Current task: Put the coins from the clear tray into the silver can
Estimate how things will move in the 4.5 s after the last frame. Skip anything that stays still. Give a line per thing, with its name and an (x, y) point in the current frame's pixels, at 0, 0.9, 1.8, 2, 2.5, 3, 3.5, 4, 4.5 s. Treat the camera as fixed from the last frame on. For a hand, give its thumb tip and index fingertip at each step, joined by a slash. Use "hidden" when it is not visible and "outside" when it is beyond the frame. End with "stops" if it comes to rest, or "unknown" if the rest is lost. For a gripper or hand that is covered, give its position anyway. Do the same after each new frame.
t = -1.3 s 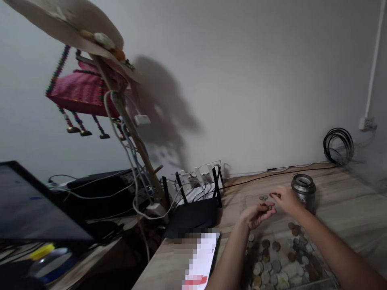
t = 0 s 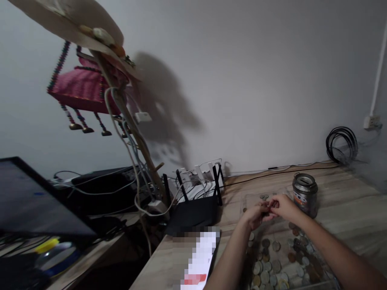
left hand: (271, 211)/(275, 204) (266, 205)/(269, 200) (270, 204)/(273, 209) (269, 208)/(274, 205) (271, 206)/(270, 197) (277, 209)/(276, 196) (271, 205)/(274, 202) stops

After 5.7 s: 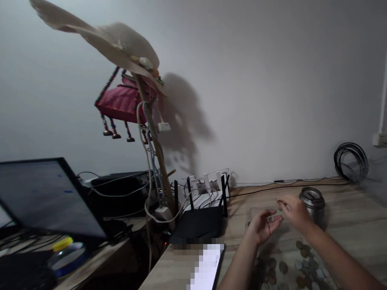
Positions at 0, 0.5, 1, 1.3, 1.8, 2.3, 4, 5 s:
handful of coins: hidden hidden hidden hidden hidden hidden (298, 288) (286, 263)
left hand: (269, 212)/(274, 212) (267, 211)/(273, 211) (262, 203)/(274, 209) (260, 203)/(268, 207) (252, 205)/(253, 201) (287, 279)/(279, 258) outside (285, 247)/(287, 252)
right hand: (282, 203)/(276, 202) (311, 191)/(309, 191) (275, 218)/(273, 220) (309, 186)/(307, 187) (309, 185)/(308, 185) (299, 281)/(293, 260) outside/(320, 288) (289, 244)/(285, 241)

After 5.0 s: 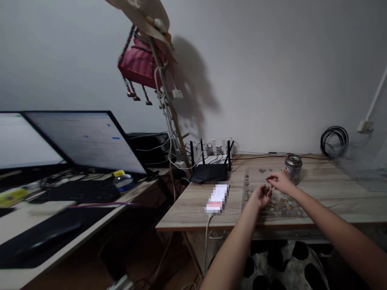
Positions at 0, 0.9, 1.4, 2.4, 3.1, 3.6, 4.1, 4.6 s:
handful of coins: (265, 193) (261, 195) (262, 193) (260, 174) stops
left hand: (266, 186)/(267, 187) (261, 189)/(260, 187) (262, 188)/(263, 183) (265, 169)/(265, 172) (265, 170)/(265, 171) (266, 171)/(267, 173) (266, 172)/(265, 171) (266, 169)/(265, 171)
right hand: (269, 182)/(267, 182) (276, 203)/(275, 202) (263, 185)/(261, 187) (266, 168)/(264, 168) (284, 157)/(282, 155) (278, 160)/(277, 159) (293, 156)/(293, 156) (293, 154)/(292, 153)

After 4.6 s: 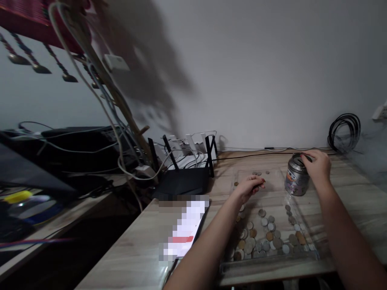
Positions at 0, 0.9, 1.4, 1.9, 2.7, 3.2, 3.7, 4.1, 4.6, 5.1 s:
left hand: (264, 180)/(263, 182) (258, 183)/(259, 178) (266, 183)/(264, 174) (261, 187)/(263, 180) (262, 186)/(264, 180) (263, 185)/(264, 180) (267, 184)/(265, 173) (260, 188)/(264, 182) (260, 187)/(263, 180) (256, 173)/(266, 179)
right hand: (303, 156)/(301, 154) (302, 159)/(301, 159) (268, 178)/(262, 177) (302, 157)/(299, 155) (272, 174)/(267, 174) (304, 159)/(302, 158) (263, 178)/(261, 183) (289, 161)/(288, 161) (304, 159)/(305, 161) (267, 179)/(264, 177)

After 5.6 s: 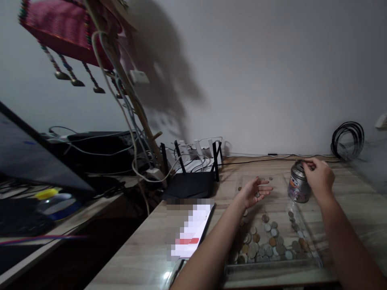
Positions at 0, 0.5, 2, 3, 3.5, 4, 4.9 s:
handful of coins: hidden hidden hidden (246, 194) (244, 210) (243, 218) (251, 189)
left hand: (260, 177)/(269, 182) (254, 175)/(265, 179) (252, 191)/(253, 184) (249, 192)/(254, 187) (247, 207)/(254, 202) (244, 209)/(250, 205) (257, 182)/(259, 184)
right hand: (302, 164)/(303, 162) (293, 168)/(291, 164) (253, 187)/(251, 183) unknown

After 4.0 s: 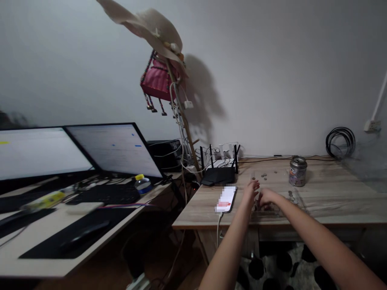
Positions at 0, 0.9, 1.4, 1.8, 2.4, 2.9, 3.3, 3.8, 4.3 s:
handful of coins: (255, 188) (260, 173) (264, 176) (263, 178) (261, 176) (264, 174) hidden hidden hidden
left hand: (256, 183)/(259, 182) (263, 169)/(265, 169) (268, 175)/(269, 179) (268, 173)/(270, 176) (261, 168)/(266, 172) (262, 165)/(271, 170) (264, 169)/(267, 174) (266, 186)/(265, 182) (274, 201)/(274, 199)

